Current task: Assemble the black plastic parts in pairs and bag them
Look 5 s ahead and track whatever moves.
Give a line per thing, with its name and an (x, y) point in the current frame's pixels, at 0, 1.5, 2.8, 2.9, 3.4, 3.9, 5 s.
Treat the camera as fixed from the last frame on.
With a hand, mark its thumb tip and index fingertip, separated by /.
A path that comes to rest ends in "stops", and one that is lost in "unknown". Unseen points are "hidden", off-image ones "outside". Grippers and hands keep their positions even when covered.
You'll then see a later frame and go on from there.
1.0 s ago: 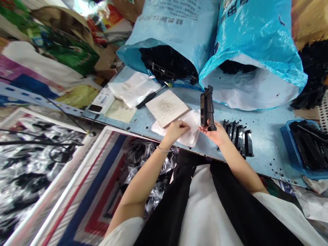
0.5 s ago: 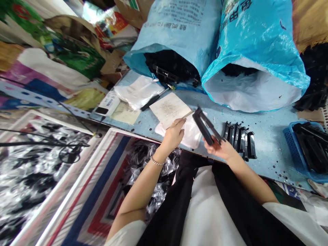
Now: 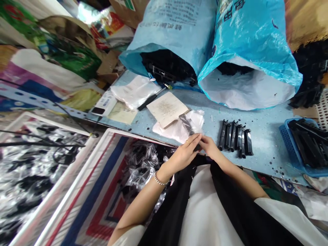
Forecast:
pair of black plastic parts: (225, 135) (203, 114) (174, 149) (154, 167) hidden hidden hidden
pair of black plastic parts: (237, 138) (237, 138) (237, 138) (237, 138) (223, 135) (210, 112) (197, 137)
small clear plastic bag: hidden (188, 129) (173, 146) (153, 159) hidden hidden hidden
left hand: (196, 150)/(205, 137) (192, 133)/(188, 134) (165, 170)/(178, 161) (148, 171)/(158, 163) (194, 132)/(193, 132) (192, 130)/(188, 131) (180, 137)/(185, 121)
right hand: (194, 140)/(194, 142) (203, 119)/(203, 121) (205, 151)/(201, 145) (223, 141)/(222, 138) (228, 140)/(229, 140) (209, 120)/(209, 122) (197, 138)/(196, 144)

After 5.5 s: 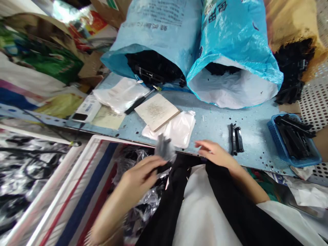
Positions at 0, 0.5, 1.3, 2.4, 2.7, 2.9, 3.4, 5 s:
pair of black plastic parts: (236, 139) (237, 138) (184, 110) (190, 139) (178, 139) (146, 163) hidden hidden
small clear plastic bag: hidden (179, 131) (179, 132) (185, 126) (185, 132) (161, 153) hidden hidden
left hand: (156, 169)/(166, 163) (173, 140)/(173, 140) (179, 130)/(177, 130) (176, 147)/(183, 133) (191, 161)/(201, 150) (170, 176)/(175, 171) (157, 153)/(160, 152) (227, 101)/(229, 98)
right hand: (202, 149)/(197, 143) (239, 145)/(242, 145) (190, 119)/(191, 121) (194, 142)/(192, 144) (190, 151)/(190, 149) (188, 164)/(184, 158) (204, 141)/(202, 140) (217, 19)/(221, 22)

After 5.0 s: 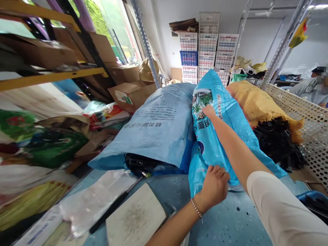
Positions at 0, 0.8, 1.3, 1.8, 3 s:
bright blue woven sack: (220, 133) (219, 131) (223, 131) (224, 134) (242, 175)
left hand: (227, 185)/(228, 180) (217, 179)/(215, 169) unknown
right hand: (200, 110)/(204, 110) (211, 133)/(216, 135) (207, 143)/(212, 147) (203, 145)/(208, 150) (315, 218)/(297, 225)

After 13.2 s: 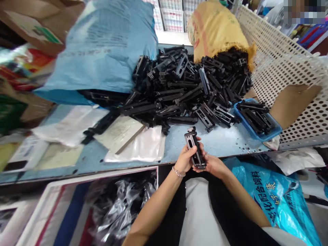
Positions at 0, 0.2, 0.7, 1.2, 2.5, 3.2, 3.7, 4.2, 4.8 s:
black slotted plastic part: (195, 149) (187, 152) (180, 148) (180, 145) hidden (187, 146) stops
black slotted plastic part: (205, 118) (205, 118) (205, 118) (205, 118) (186, 142) (178, 147) hidden hidden (187, 139)
black slotted plastic part: hidden hidden (196, 108) (196, 108) (196, 108) (203, 112) (176, 131) (174, 135) (163, 142)
left hand: (198, 147)/(201, 140) (192, 148)/(192, 145) (183, 139)/(185, 141) (185, 143)/(178, 137) (183, 135)/(178, 125) (173, 140)/(172, 133) (184, 130)/(186, 132) (182, 135)/(181, 133) (164, 141)/(163, 137)
right hand: (203, 155)/(197, 161) (201, 144)/(200, 140) (187, 139)/(191, 145) (185, 162)/(190, 168) (191, 131)/(191, 141) (205, 121)/(209, 112) (190, 146)/(185, 135) (191, 130)/(193, 142) (208, 126)/(206, 122)

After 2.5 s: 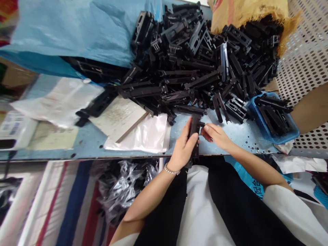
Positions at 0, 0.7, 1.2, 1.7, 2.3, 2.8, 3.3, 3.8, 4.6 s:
black slotted plastic part: (195, 137) (184, 139) hidden hidden (197, 135) (197, 135) (197, 135) (197, 135) hidden
black slotted plastic part: (219, 107) (219, 106) (196, 137) (193, 143) (171, 137) (189, 134) stops
black slotted plastic part: (236, 109) (236, 109) (236, 109) (236, 109) (236, 109) (227, 116) (201, 143) (184, 139) hidden
black slotted plastic part: hidden hidden hidden hidden hidden (241, 109) (241, 109) (241, 109) (211, 136)
left hand: (196, 133)/(189, 118) (180, 133)/(179, 125) (198, 129)/(198, 129) (197, 135)/(193, 130) (171, 134)/(169, 128) (207, 137)/(198, 120) (207, 137)/(206, 136) (188, 137)/(178, 128) (214, 144)/(208, 124)
right hand: (205, 129)/(202, 139) (218, 115)/(223, 105) (204, 148)/(199, 135) (206, 129)/(205, 141) (221, 122)/(219, 117) (224, 128)/(228, 120) (211, 126)/(211, 134) (195, 158)/(193, 159) (218, 134)/(212, 131)

